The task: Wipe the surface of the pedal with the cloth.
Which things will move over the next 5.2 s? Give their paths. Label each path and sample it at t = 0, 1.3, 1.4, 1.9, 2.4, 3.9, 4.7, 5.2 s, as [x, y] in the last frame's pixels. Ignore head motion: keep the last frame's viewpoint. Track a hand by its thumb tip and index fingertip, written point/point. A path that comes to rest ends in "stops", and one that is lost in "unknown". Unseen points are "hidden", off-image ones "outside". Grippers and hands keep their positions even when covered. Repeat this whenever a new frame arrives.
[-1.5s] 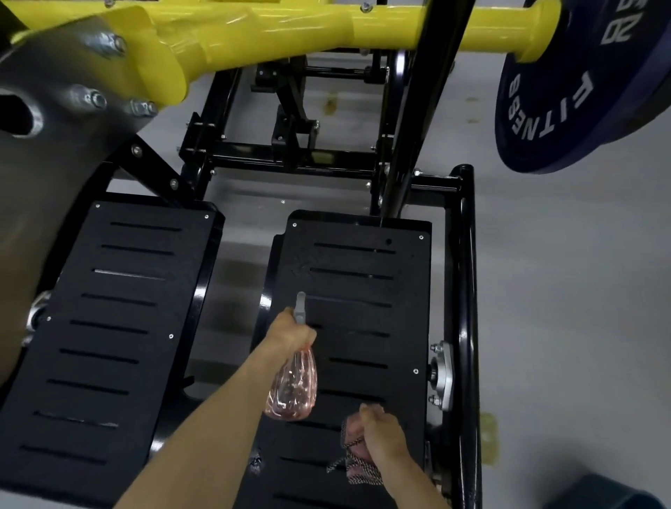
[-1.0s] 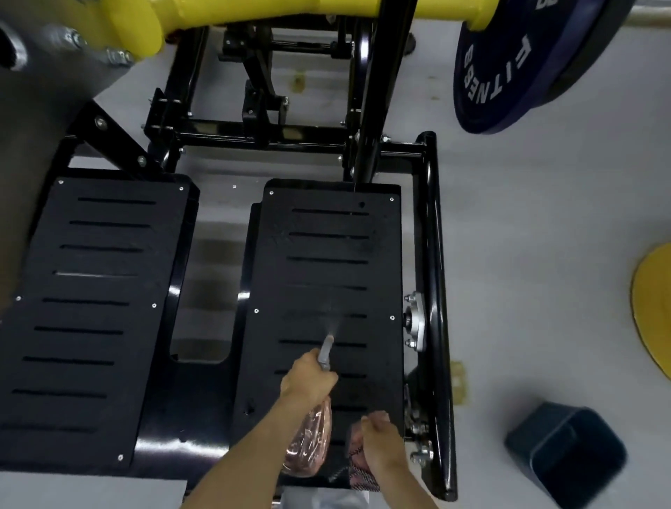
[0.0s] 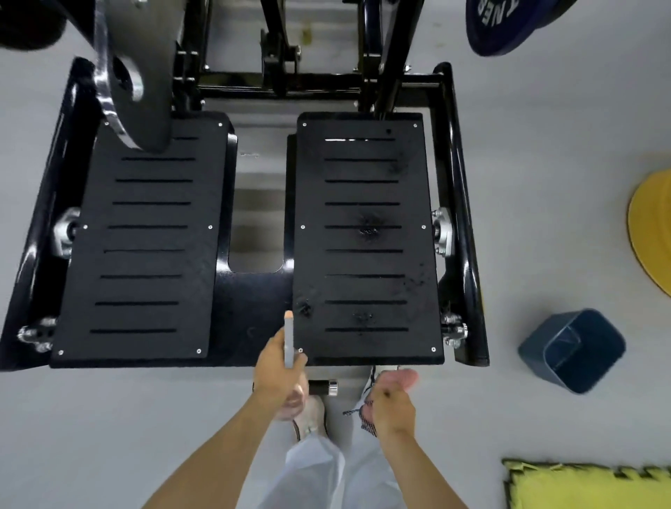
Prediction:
pink translucent spray bottle: [294, 390] [256, 301] [256, 301] [256, 301] [256, 301] hidden hidden hidden
pink cleaning cloth: [386, 390] [414, 325] [420, 310] [401, 249] [356, 198] [364, 127] [389, 137] [328, 125]
left hand: [302, 352]/[298, 338] [339, 333]/[334, 343] [372, 299]/[369, 319] [403, 233]/[404, 236] [362, 187]/[361, 185] [365, 141]/[362, 118] [380, 147]/[393, 123] [334, 138]/[319, 117]
right hand: [384, 393]/[369, 391] [424, 324]/[410, 296] [434, 306]/[433, 270] [403, 248]/[400, 242] [368, 205]/[366, 197] [417, 153]/[432, 148] [421, 155]/[432, 149] [427, 158]/[431, 152]

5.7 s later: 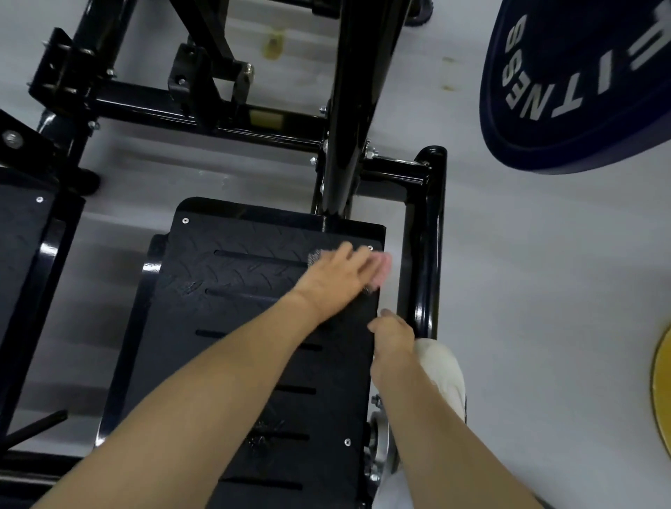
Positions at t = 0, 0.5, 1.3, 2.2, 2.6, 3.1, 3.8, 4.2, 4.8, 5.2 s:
pink cleaning cloth: [291, 246] [369, 262] [198, 225] [228, 288] [277, 309] [303, 312] [331, 275] [346, 314] [300, 312] [294, 331]
right hand: [372, 326]/[375, 316] [370, 326]/[367, 313] [293, 322]/[319, 267] [313, 324]/[357, 286] [337, 339]/[374, 299] [365, 336]/[390, 307] [398, 308]/[377, 322] [411, 306]/[396, 313] [396, 303]/[386, 311] [377, 309]/[390, 313]

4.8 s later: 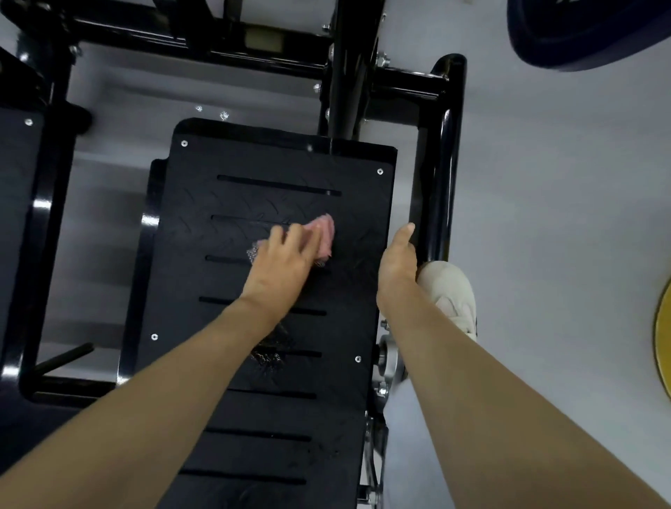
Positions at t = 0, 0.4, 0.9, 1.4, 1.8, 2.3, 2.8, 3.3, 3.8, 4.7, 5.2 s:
pink cleaning cloth: [309, 239] [303, 257] [290, 271] [254, 269] [188, 252] [204, 271] [196, 277] [231, 284] [292, 298] [349, 276] [330, 309]
left hand: [283, 275]/[311, 229] [269, 284]/[303, 240] [260, 292]/[300, 250] [231, 293]/[261, 249] [186, 286]/[189, 233] [203, 305]/[200, 251] [192, 308]/[190, 255] [229, 313]/[223, 263] [278, 323]/[301, 276] [332, 298]/[356, 255] [313, 334]/[341, 289]
right hand: [408, 226]/[396, 239] [387, 233]/[401, 241] [321, 269]/[376, 227] [279, 291]/[338, 225] [284, 273]/[338, 224] [295, 280]/[336, 240] [315, 330]/[352, 295] [321, 358]/[346, 318] [343, 345]/[348, 316] [382, 369]/[365, 370] [386, 372]/[365, 363]

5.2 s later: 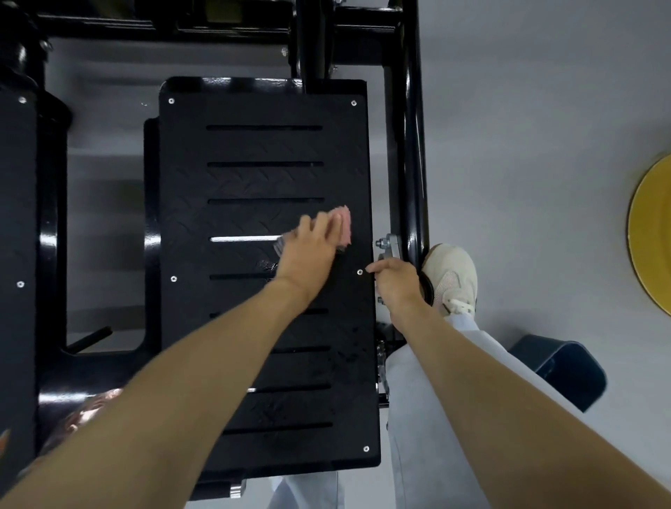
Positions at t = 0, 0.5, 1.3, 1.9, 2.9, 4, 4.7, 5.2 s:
pink cleaning cloth: [328, 229] [301, 251] [270, 255] [174, 259] [202, 288] [282, 296] [272, 266] [337, 258]
left hand: [316, 255]/[335, 209] [291, 281]/[300, 230] [240, 279]/[269, 236] [165, 297]/[166, 245] [187, 321]/[190, 273] [252, 314]/[287, 270] [258, 287]/[268, 253] [320, 273]/[340, 248]
right hand: [386, 278]/[366, 269] [376, 272]/[380, 257] [340, 308]/[342, 257] [317, 326]/[333, 261] [316, 322]/[333, 260] [329, 312]/[348, 266] [372, 309]/[376, 257] [380, 298]/[380, 259]

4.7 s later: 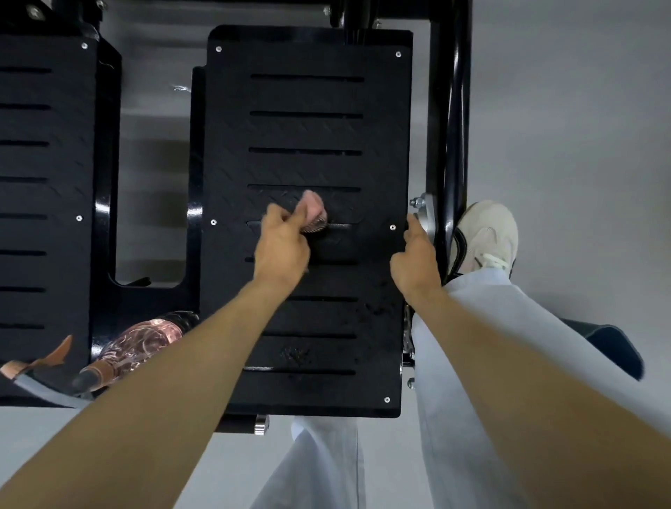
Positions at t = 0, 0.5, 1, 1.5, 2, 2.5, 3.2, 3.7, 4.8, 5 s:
pink cleaning cloth: [307, 214] [371, 211] [372, 295] [294, 257] [223, 265] [220, 261] [355, 300] [392, 314] [229, 317] [276, 322]
left hand: [292, 233]/[304, 201] [353, 224]/[374, 201] [359, 305]/[401, 289] [276, 288]/[301, 237] [225, 301]/[217, 252] [227, 299]/[209, 253] [335, 331]/[360, 283] [370, 333]/[407, 294] [229, 350]/[220, 313] [283, 348]/[269, 305]
right hand: [403, 263]/[410, 213] [412, 254]/[414, 216] [396, 258]/[396, 212] [368, 305]/[373, 253] [367, 335]/[366, 281] [374, 339]/[367, 282] [406, 350]/[405, 323] [407, 346]/[406, 316] [378, 352]/[366, 301] [362, 356]/[364, 302]

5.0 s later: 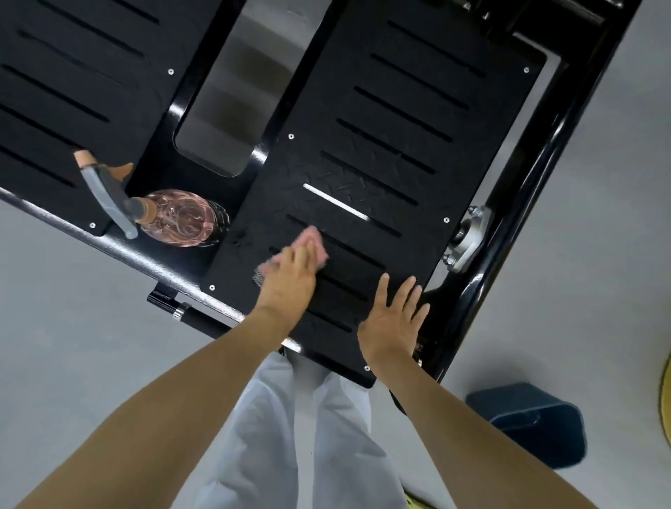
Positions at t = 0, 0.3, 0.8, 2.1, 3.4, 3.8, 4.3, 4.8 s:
pink cleaning cloth: [304, 252] [246, 208] [238, 242] [324, 308] [366, 373] [391, 330] [370, 368] [216, 281]
left hand: [298, 279]/[306, 234] [238, 236]/[239, 195] [234, 277]/[228, 227] [303, 329]/[335, 291] [335, 373]/[386, 362] [367, 338]/[407, 320] [342, 394]/[375, 366] [193, 318]/[207, 270]
right hand: [366, 318]/[392, 272] [360, 312]/[392, 272] [340, 334]/[381, 308] [355, 362]/[385, 328] [385, 396]/[378, 409] [386, 395]/[374, 390] [396, 384]/[379, 369] [347, 381]/[361, 342]

